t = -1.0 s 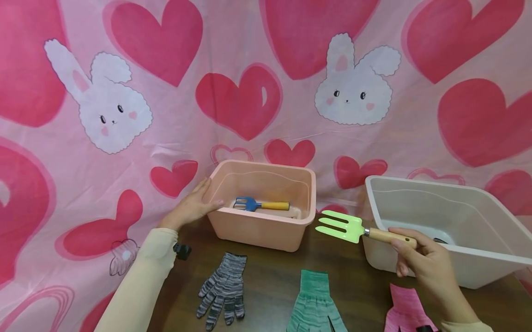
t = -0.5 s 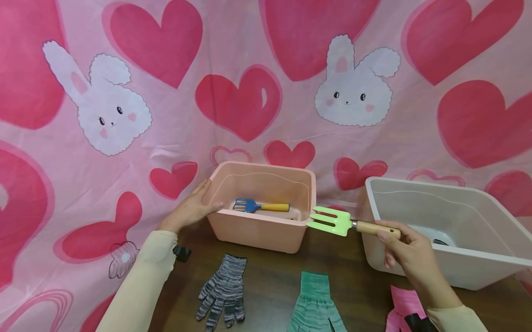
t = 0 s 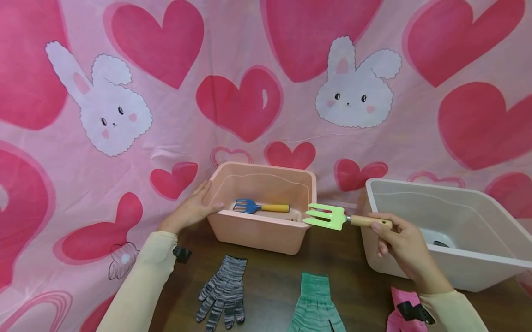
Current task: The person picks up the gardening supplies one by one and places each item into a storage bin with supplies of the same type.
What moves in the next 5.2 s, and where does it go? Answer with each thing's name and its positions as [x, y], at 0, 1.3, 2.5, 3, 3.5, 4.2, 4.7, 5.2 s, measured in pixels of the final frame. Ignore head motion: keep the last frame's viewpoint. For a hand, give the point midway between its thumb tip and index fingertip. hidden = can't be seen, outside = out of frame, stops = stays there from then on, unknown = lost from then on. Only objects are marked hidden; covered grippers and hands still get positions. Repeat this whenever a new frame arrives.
light green hand fork with wooden handle: [347, 219] [289, 189] [264, 187] [263, 189] [262, 191] hidden hidden hidden
right hand: [372, 222] [310, 187] [276, 180] [275, 183] [273, 182] [276, 185] [291, 189] [310, 206]

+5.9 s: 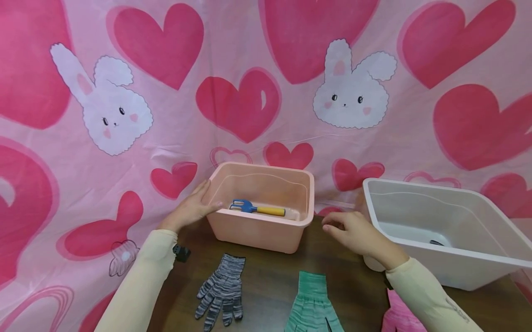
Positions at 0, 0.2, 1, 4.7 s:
right hand: [323, 230] [330, 236] [364, 259] unknown

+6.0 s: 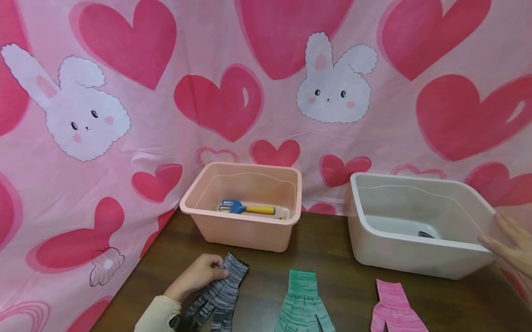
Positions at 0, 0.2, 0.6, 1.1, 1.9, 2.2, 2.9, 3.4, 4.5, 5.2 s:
gray and black knit glove: [221, 291] [223, 289] [239, 283] [274, 278] [336, 248] [351, 231] [369, 205] [372, 197] [371, 217] [371, 217]
left hand: [222, 278] [223, 273] [238, 269] [275, 265] [333, 230] [347, 212] [364, 190] [367, 180] [359, 179] [327, 256]

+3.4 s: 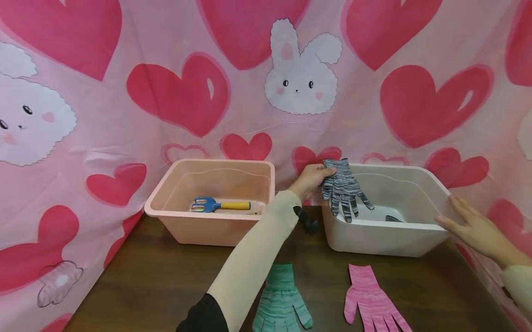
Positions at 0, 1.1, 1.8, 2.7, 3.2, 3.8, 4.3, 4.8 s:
gray and black knit glove: [343, 187] [343, 207] stops
green knit glove: [281, 300] [281, 300] [281, 300] [281, 306] [281, 299] [285, 292] [294, 273] [303, 234]
left hand: [337, 171] [330, 170] [301, 249] [282, 286] [285, 280] [289, 274] [299, 254] [303, 222]

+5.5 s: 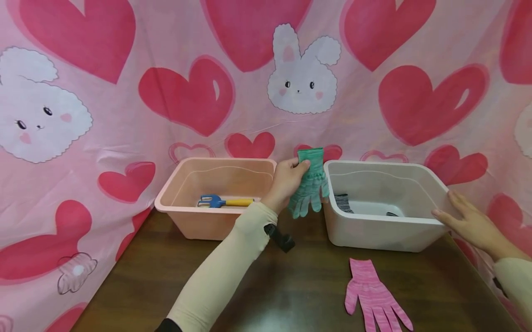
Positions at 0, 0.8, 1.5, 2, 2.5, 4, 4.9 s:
green knit glove: [309, 181] [333, 144] [354, 154] [360, 167] [373, 201] stops
left hand: [310, 167] [331, 122] [341, 136] [342, 148] unknown

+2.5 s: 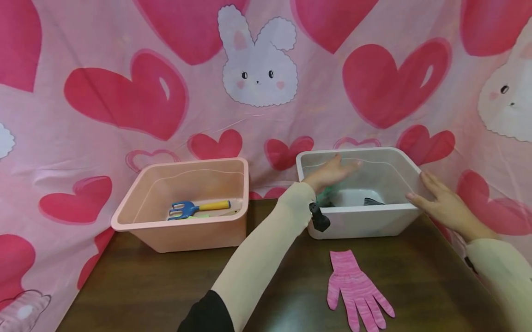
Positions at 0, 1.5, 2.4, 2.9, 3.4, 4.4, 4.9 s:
pink knit glove: [354, 288] [360, 292] [350, 287] [346, 283] [341, 265] [333, 230] [334, 190]

